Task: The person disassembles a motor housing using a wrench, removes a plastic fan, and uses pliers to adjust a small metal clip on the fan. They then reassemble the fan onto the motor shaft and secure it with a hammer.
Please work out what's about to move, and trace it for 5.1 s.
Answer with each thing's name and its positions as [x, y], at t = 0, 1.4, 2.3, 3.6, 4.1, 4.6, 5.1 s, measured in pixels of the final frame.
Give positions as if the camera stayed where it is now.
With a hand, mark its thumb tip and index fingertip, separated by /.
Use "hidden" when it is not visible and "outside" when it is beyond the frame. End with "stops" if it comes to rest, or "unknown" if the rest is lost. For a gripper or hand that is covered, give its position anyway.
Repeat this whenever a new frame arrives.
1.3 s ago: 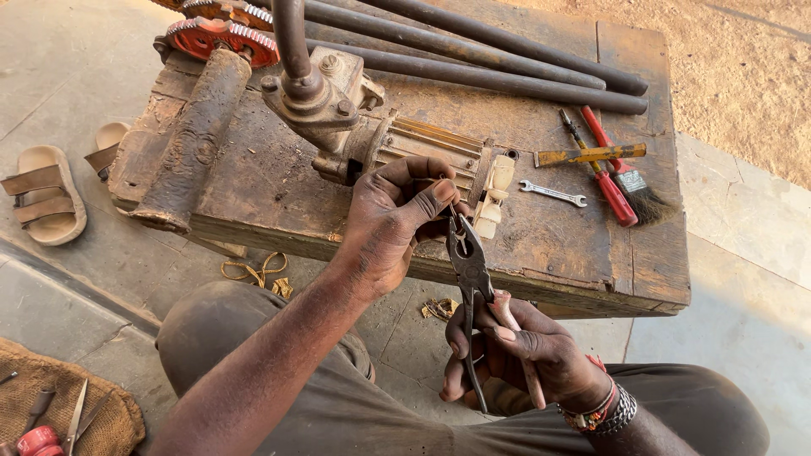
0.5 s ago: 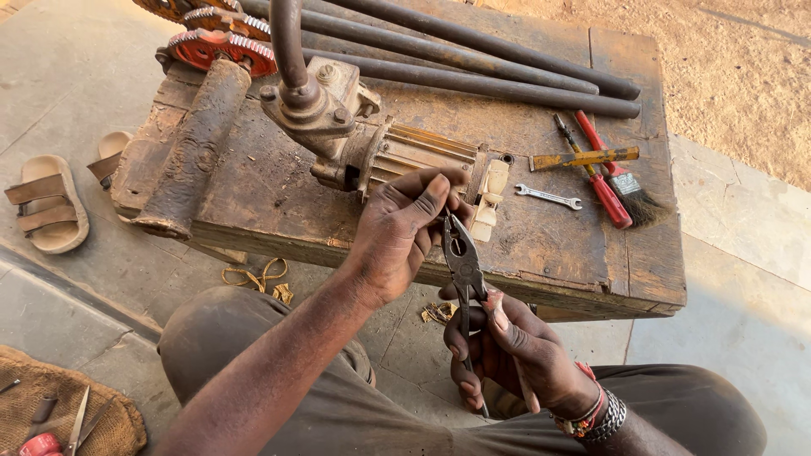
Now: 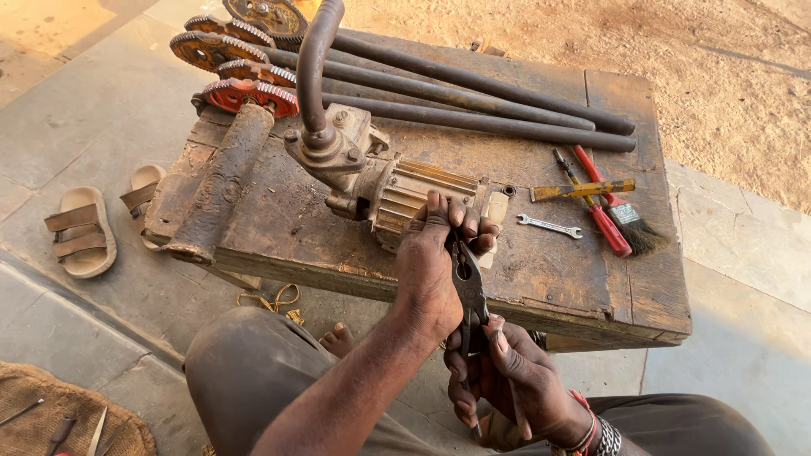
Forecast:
metal pliers with worn pink handle: [474, 310] [492, 308] [513, 297] [588, 251] [587, 251] [582, 253] [575, 256]
small metal split pin: [455, 233] [475, 230] [455, 216] hidden hidden hidden hidden
left hand: [430, 195]/[457, 222] [466, 208]/[485, 203] [437, 198]/[452, 187] [505, 244]/[500, 232] [507, 243]/[503, 233] [495, 236]/[494, 234] [500, 236]/[488, 232]
right hand: [501, 321]/[455, 345] [507, 336]/[462, 299] [527, 315]/[479, 289] [603, 262]/[560, 246] [599, 263]/[556, 248] [594, 263]/[551, 250] [588, 266]/[546, 253]

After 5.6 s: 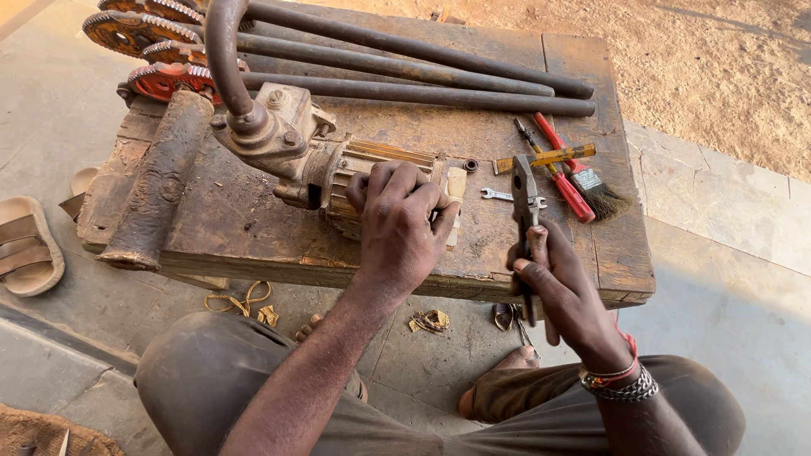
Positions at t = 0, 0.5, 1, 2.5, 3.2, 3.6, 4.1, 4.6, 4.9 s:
metal pliers with worn pink handle: [528, 228] [506, 236] stops
red and yellow screwdriver: [558, 177] [558, 177] [558, 177] [589, 183] [640, 295] [501, 247] [492, 242] [529, 261] [545, 262]
left hand: [459, 210]/[442, 212] [459, 211]/[441, 211] [463, 215]/[445, 214] [459, 212]/[444, 206] [466, 208]/[455, 203] stops
right hand: [523, 261]/[521, 222] [519, 217]/[524, 188] [591, 186]/[593, 183] [584, 206]/[618, 152] [648, 244]/[630, 227] [534, 260]/[502, 226] [526, 263]/[495, 226] [532, 266]/[484, 220] [529, 261]/[483, 224]

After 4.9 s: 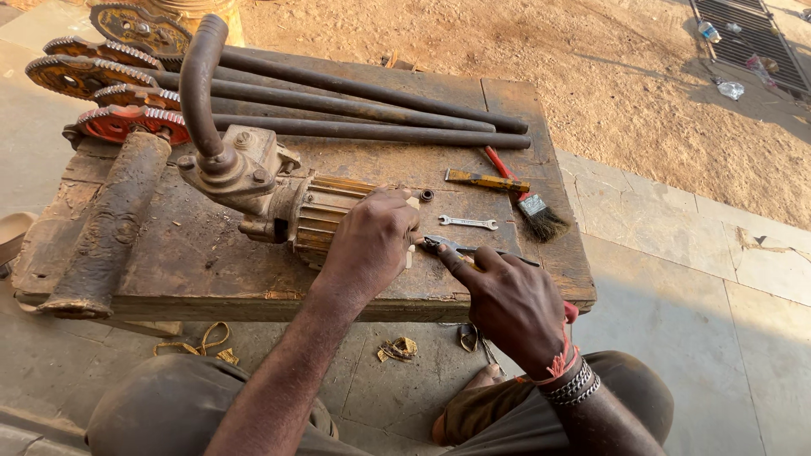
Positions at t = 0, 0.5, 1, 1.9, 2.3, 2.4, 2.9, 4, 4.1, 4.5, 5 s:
small metal split pin: hidden hidden hidden [435, 224] [419, 231] hidden hidden [569, 254] [569, 253] [555, 250] [559, 256]
cream plastic fan: [412, 229] [412, 229] [412, 229] [440, 225] [457, 250] [455, 251] [460, 234] [497, 255] [498, 257] [505, 275] [487, 272]
red and yellow screwdriver: [494, 271] [498, 269] [500, 218] [516, 218] stops
left hand: [413, 225]/[414, 225] [403, 219]/[417, 216] [408, 241]/[407, 232] [436, 234]/[433, 226] [460, 228]/[453, 226] [456, 231]/[450, 229] [462, 239]/[455, 234] [466, 268]/[477, 233] [462, 274]/[475, 223] [475, 329]/[496, 237] [480, 293]/[488, 269]
right hand: [485, 278]/[441, 247] [472, 272]/[437, 241] [495, 235]/[477, 207] [436, 249]/[442, 202] [443, 269]/[462, 228] [441, 272]/[464, 232] [437, 271]/[471, 240] [554, 252]/[562, 247] [552, 250]/[560, 243] [540, 253]/[575, 240] [547, 264]/[572, 235]

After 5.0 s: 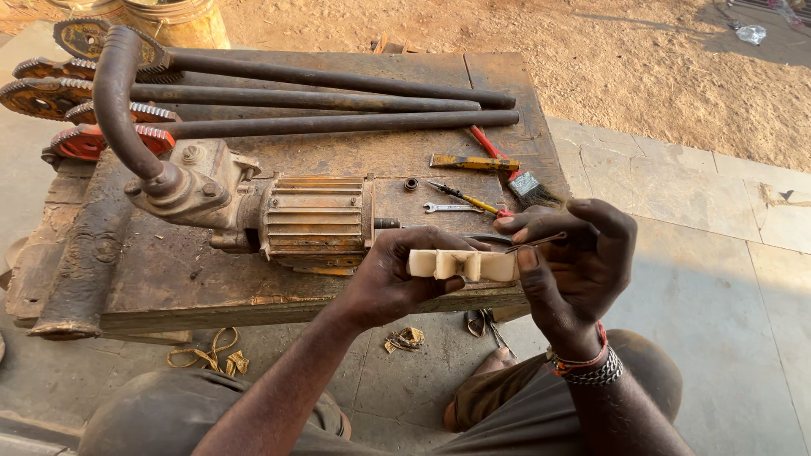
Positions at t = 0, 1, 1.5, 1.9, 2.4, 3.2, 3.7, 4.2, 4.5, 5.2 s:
small metal split pin: [540, 242] [486, 252] [480, 255] [476, 266] hidden hidden hidden [474, 264] [474, 272] hidden
cream plastic fan: [463, 265] [448, 249] [447, 249] [446, 258] [446, 258] [456, 264] [453, 257] [450, 266] [452, 274] [451, 316]
left hand: [465, 284]/[472, 258] [452, 271]/[455, 250] [450, 272]/[450, 251] [449, 282]/[451, 254] [449, 278]/[457, 246] [460, 288]/[458, 260] [458, 277]/[455, 255] [454, 285]/[457, 249] [454, 293]/[458, 257] [448, 333]/[466, 287]
right hand: [528, 251]/[551, 218] [495, 250]/[508, 250] [488, 255]/[503, 259] [489, 271]/[502, 270] [485, 279]/[469, 260] [501, 265]/[502, 254] [491, 262]/[500, 257] [489, 264]/[497, 252] [490, 274]/[495, 256] [475, 331]/[475, 305]

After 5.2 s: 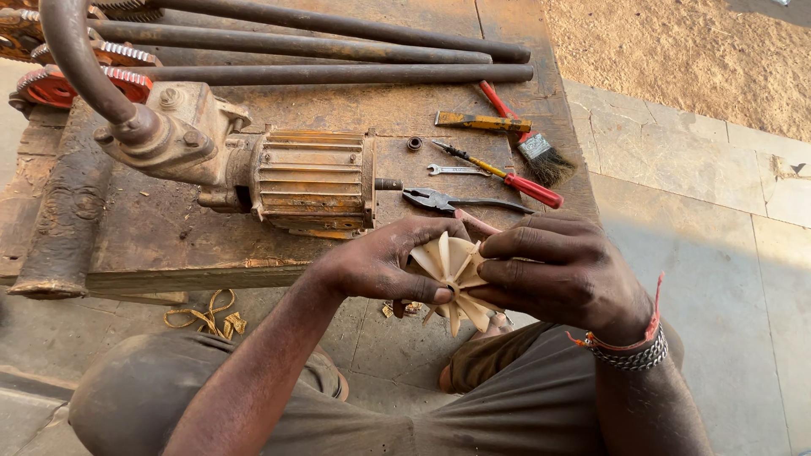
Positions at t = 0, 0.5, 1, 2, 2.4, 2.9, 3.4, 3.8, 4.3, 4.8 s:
small metal split pin: hidden hidden hidden [472, 248] hidden hidden hidden hidden [526, 190] [523, 192]
cream plastic fan: [455, 282] [443, 293] [438, 286] [446, 252] [451, 250] stops
left hand: [452, 300]/[471, 254] [439, 311]/[464, 262] [440, 298]/[462, 254] [448, 268]/[445, 225] [459, 271]/[448, 233] [449, 243]/[446, 211] [451, 254]/[459, 209] stops
right hand: [481, 299]/[483, 272] [468, 310]/[478, 295] [468, 292]/[484, 270] [495, 250]/[503, 243] [491, 255]/[507, 254] [491, 235]/[494, 225] [497, 229]/[527, 198] [498, 223]/[523, 189] [501, 223]/[522, 190] [502, 225]/[514, 191]

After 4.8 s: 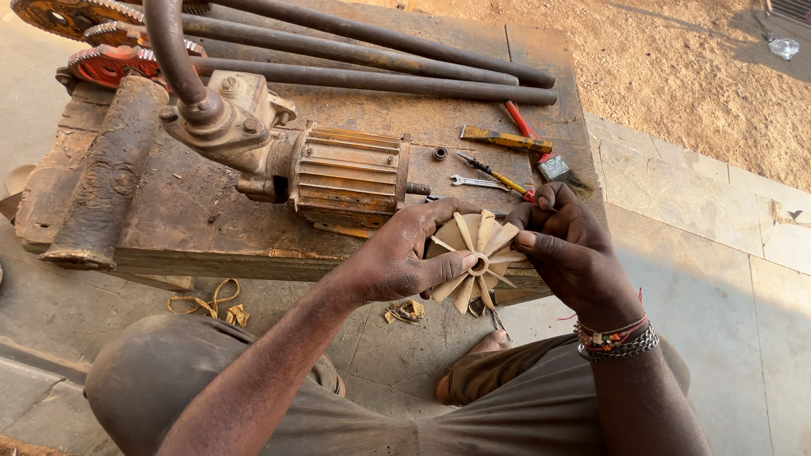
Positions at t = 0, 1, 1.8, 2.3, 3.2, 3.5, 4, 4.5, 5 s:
cream plastic fan: [475, 261] [472, 249] [470, 249] [469, 249] [471, 247] [470, 249] [472, 247] [469, 247] [457, 263]
left hand: [475, 263]/[484, 220] [471, 250]/[478, 209] [470, 251]/[475, 211] [470, 248]/[474, 208] [469, 249]/[476, 202] [468, 251]/[474, 206] [470, 251]/[476, 206] [468, 253]/[475, 205] [449, 273]/[470, 220]
right hand: [524, 236]/[538, 205] [518, 221]/[512, 224] [514, 220]/[506, 224] [512, 217]/[498, 223] [523, 218]/[515, 221] [519, 220]/[508, 220] [517, 219]/[507, 221] [512, 218]/[506, 225] [496, 263]/[496, 250]

